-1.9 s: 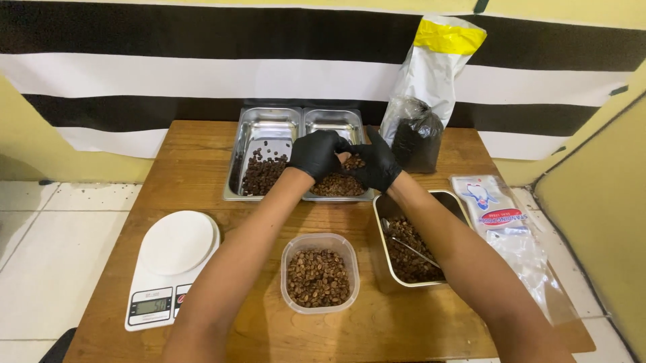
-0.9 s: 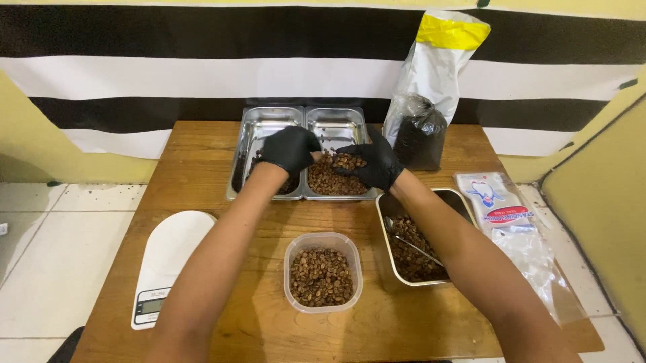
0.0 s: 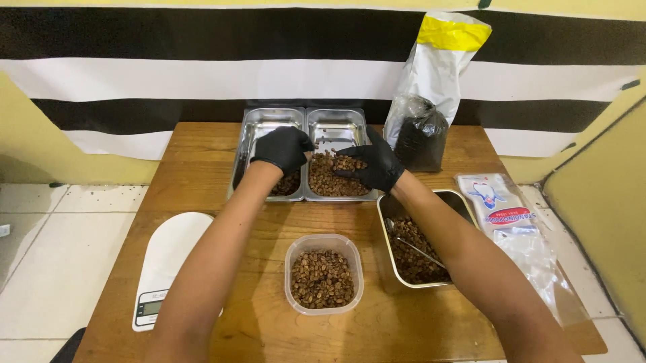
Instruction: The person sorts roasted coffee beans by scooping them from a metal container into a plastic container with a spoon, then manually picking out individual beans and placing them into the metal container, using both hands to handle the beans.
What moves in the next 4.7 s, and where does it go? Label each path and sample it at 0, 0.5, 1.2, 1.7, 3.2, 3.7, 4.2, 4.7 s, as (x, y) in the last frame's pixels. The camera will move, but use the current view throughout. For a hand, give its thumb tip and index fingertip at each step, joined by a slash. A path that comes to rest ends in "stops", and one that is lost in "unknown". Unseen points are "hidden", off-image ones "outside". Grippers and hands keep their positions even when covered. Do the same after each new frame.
left hand: (308, 155)/(309, 149) (337, 160)/(338, 156) (305, 166)/(305, 160) (312, 167)/(313, 161) (326, 171)/(327, 170) (335, 176)/(332, 169) (295, 171)/(296, 163) (353, 158)/(352, 156)
right hand: (370, 120)/(339, 145) (366, 122)/(342, 147) (370, 120)/(343, 147) (373, 120)/(345, 145) (376, 122)/(348, 146) (381, 121)/(352, 142) (381, 121)/(351, 142) (379, 120)/(343, 140)

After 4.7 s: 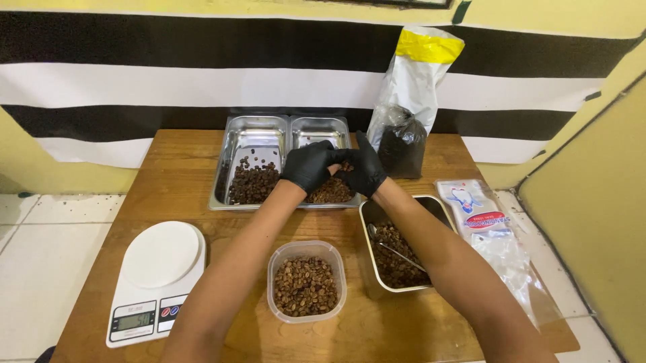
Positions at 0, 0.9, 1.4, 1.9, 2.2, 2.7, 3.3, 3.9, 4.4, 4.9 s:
left hand: (338, 163)/(337, 161) (276, 154)/(278, 147) (328, 172)/(333, 165) (330, 175)/(331, 156) (328, 171)/(328, 159) (331, 174)/(333, 162) (322, 172)/(325, 164) (298, 168)/(296, 146) (298, 350)/(265, 257) (320, 336)/(291, 259)
right hand: (362, 125)/(328, 146) (362, 125)/(332, 146) (362, 127)/(333, 149) (362, 125)/(333, 147) (362, 123)/(331, 148) (365, 127)/(334, 149) (366, 125)/(332, 150) (315, 168)/(318, 171) (310, 211)/(312, 211) (316, 312)/(297, 277)

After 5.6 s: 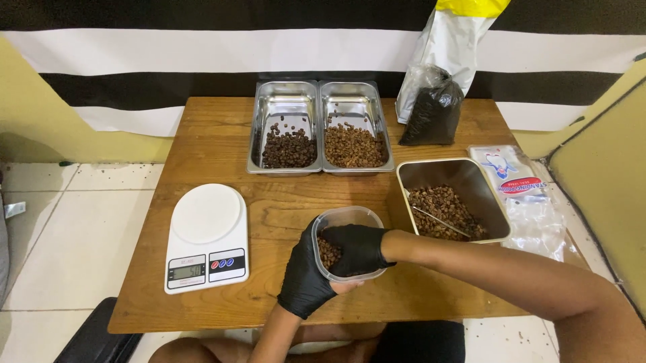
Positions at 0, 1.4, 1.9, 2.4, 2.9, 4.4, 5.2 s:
handful of coffee beans: hidden (347, 242) (350, 244) (350, 238) (348, 234) (367, 134) (375, 129)
left hand: (359, 283)/(329, 219) (358, 277)/(337, 216) (362, 273)/(338, 215) (361, 274)/(337, 214) (360, 278)/(335, 216) (351, 124)/(351, 116) (375, 128)/(365, 120)
right hand: (335, 274)/(321, 243) (331, 232)/(331, 241) (334, 236)/(332, 248) (335, 231)/(333, 243) (326, 214)/(328, 235) (388, 99)/(356, 119) (397, 92)/(360, 112)

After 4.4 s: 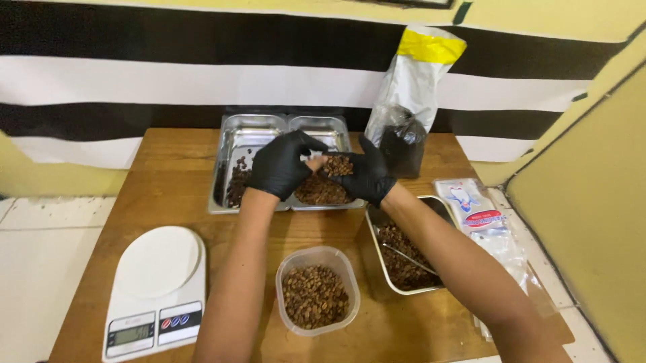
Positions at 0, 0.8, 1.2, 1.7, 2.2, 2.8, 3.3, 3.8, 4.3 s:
left hand: (320, 160)/(320, 152) (344, 163)/(334, 154) (322, 154)/(317, 145) (340, 157)/(340, 146) (344, 154)/(336, 144) (340, 141)/(333, 140) (273, 157)/(271, 146) (305, 220)/(307, 215) (308, 195)/(313, 194)

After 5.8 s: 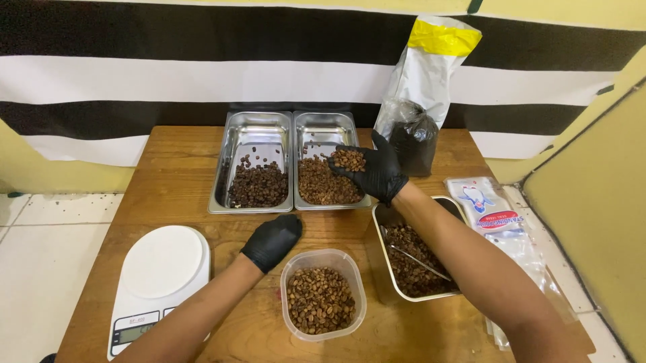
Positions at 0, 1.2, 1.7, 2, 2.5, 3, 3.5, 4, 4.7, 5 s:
left hand: (293, 228)/(294, 225) (289, 233)/(294, 232) (324, 161)/(326, 151) (335, 160)/(333, 147) (333, 161)/(333, 151) (332, 160)/(333, 147) (305, 165)/(306, 151) (325, 166)/(327, 157) (334, 170)/(333, 164) (314, 166)/(312, 158)

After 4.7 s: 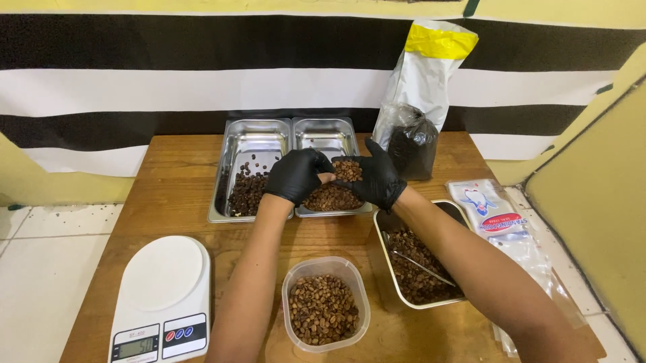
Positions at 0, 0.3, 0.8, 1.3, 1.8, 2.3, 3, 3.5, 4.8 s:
left hand: (332, 177)/(330, 171) (311, 174)/(309, 165) (333, 164)/(338, 152) (332, 160)/(330, 151) (333, 168)/(334, 160) (336, 165)/(332, 154) (320, 172)/(321, 161) (331, 173)/(330, 163) (336, 180)/(338, 164)

